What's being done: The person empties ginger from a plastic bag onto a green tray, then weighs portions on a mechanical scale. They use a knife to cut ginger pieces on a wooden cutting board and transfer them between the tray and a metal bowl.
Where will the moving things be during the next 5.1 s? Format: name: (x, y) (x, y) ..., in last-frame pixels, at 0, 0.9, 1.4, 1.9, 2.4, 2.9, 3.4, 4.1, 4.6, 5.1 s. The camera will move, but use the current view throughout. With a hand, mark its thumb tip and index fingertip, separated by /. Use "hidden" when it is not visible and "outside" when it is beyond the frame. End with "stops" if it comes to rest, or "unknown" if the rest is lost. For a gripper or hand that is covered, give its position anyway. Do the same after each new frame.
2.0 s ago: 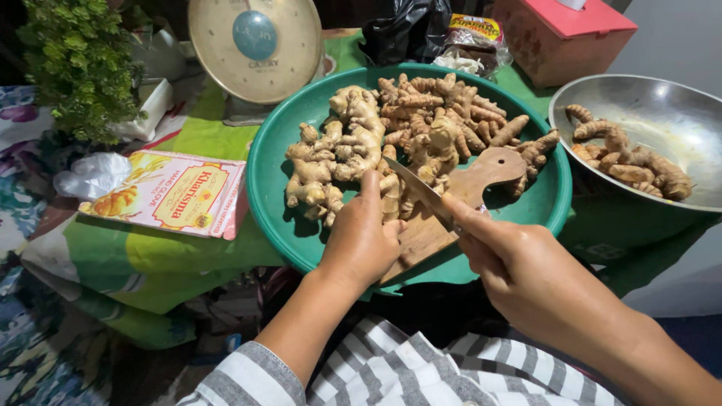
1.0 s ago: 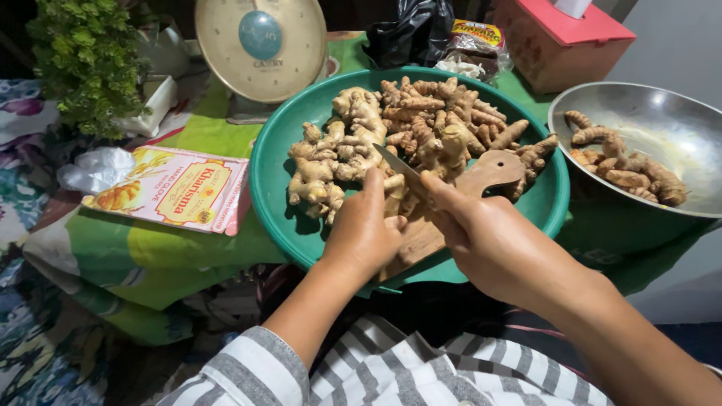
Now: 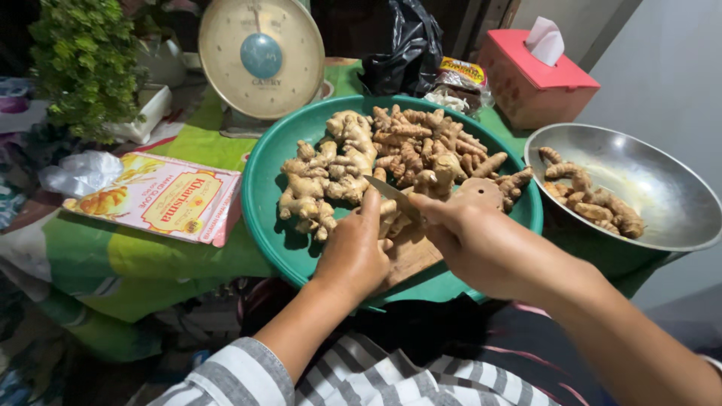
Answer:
kitchen knife: (404, 202) (413, 209) (403, 229) (467, 202) (428, 243) (442, 222) (471, 187) (449, 173) (448, 192) (470, 182)
large knobby ginger root: (429, 188) (432, 191) (443, 212) (402, 194) (414, 192) (414, 192) (414, 192) (407, 199) (402, 196) (404, 222)
branched ginger piece: hidden hidden hidden (359, 214) (354, 202) (307, 194) (312, 205) (284, 193) (298, 231) (298, 231)
left hand: (385, 241)/(381, 189) (384, 241)/(382, 213) (390, 255)/(388, 229) (384, 233)/(363, 208) (351, 208)/(345, 189) (320, 200)/(305, 183) (321, 209)/(304, 200) (344, 222)/(325, 200) (386, 225)/(379, 170) (394, 260)/(380, 212)
right hand: (436, 234)/(407, 199) (445, 254)/(410, 207) (428, 255)/(400, 224) (480, 237)/(473, 223) (430, 263)/(426, 245) (461, 246)/(458, 241) (456, 209)/(464, 218) (434, 205)/(440, 182) (436, 213)/(444, 221) (462, 207)/(460, 206)

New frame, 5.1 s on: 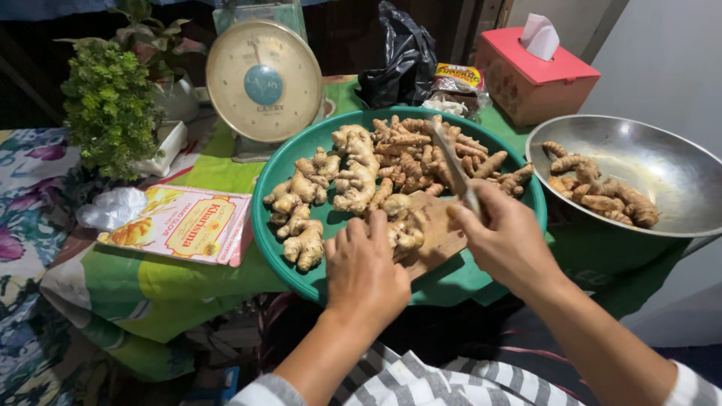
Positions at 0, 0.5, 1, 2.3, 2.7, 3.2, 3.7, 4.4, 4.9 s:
kitchen knife: (460, 184) (506, 200) (488, 202) (416, 195) (462, 236) (443, 238) (430, 226) (422, 238) (459, 221)
large knobby ginger root: (399, 228) (398, 234) (391, 231) (382, 227) (371, 224) (374, 230) (367, 231) (347, 232) (352, 229)
thick cut ginger chunk: hidden hidden hidden hidden hidden hidden hidden (436, 261) (454, 251)
left hand: (395, 265)/(377, 221) (392, 270)/(374, 221) (386, 266)/(364, 214) (376, 222)/(356, 214) (365, 213)/(347, 208) (377, 223)/(357, 216) (375, 228)/(353, 223) (364, 224)/(342, 219) (369, 227)/(355, 211)
right hand: (455, 209)/(454, 208) (494, 221)/(492, 205) (484, 229)/(477, 223) (409, 219)/(406, 216) (489, 261)/(460, 225) (476, 263)/(447, 237) (478, 238)/(441, 223) (455, 257)/(436, 235) (472, 277)/(496, 244)

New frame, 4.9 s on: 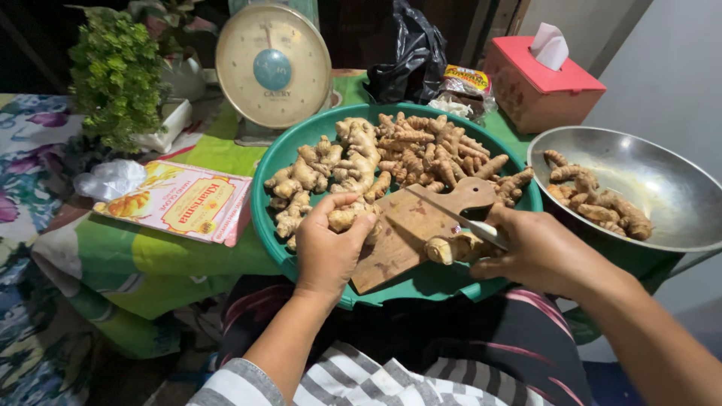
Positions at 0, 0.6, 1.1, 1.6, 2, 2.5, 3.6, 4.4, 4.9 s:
kitchen knife: (460, 219) (472, 165) (449, 211) (427, 233) (436, 229) (431, 236) (483, 193) (443, 186) (439, 197)
large knobby ginger root: (355, 218) (372, 223) (378, 227) (375, 225) (379, 222) (382, 225) (371, 223) (386, 232) (387, 232)
thick cut ginger chunk: (453, 247) (450, 180) (441, 190) stops
small ginger knob: hidden hidden hidden hidden hidden hidden (413, 243) (440, 214) (442, 215)
left hand: (372, 217)/(359, 201) (375, 224)/(359, 208) (385, 242)/(359, 206) (390, 241)/(365, 208) (387, 242)/(374, 207) (387, 244)/(377, 212) (380, 233)/(364, 207) (391, 246)/(384, 212) (391, 254)/(381, 214)
right hand: (470, 274)/(495, 244) (469, 198)/(488, 187) (461, 238)/(465, 223) (432, 259)/(427, 220) (456, 258)/(441, 222) (481, 278)/(443, 233) (481, 233)/(484, 220) (442, 215)/(446, 193) (445, 225)/(450, 204)

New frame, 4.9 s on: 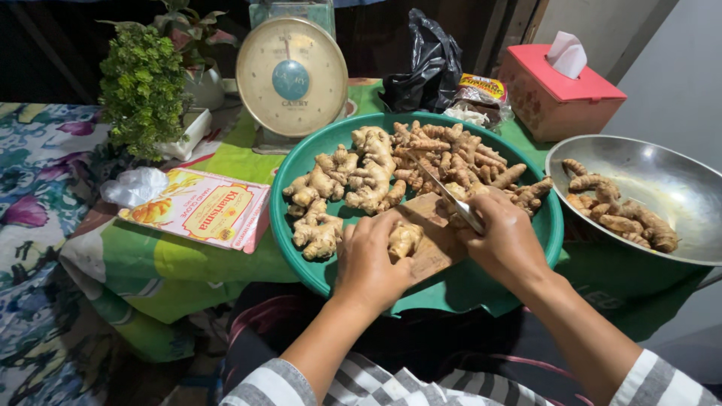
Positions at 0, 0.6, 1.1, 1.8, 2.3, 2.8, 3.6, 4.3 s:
kitchen knife: (456, 203) (460, 221) (458, 237) (441, 242) (439, 246) (440, 246) (435, 238) (422, 234)
left hand: (408, 260)/(397, 220) (405, 251)/(382, 220) (399, 250)/(392, 211) (401, 242)/(382, 214) (403, 243)/(384, 215) (406, 242)/(383, 217) stops
right hand: (461, 231)/(467, 211) (467, 250)/(465, 223) (464, 271)/(464, 235) (465, 284)/(452, 244) (464, 282)/(450, 250) (476, 282)/(452, 239) (472, 268)/(450, 243) (447, 261)/(421, 231)

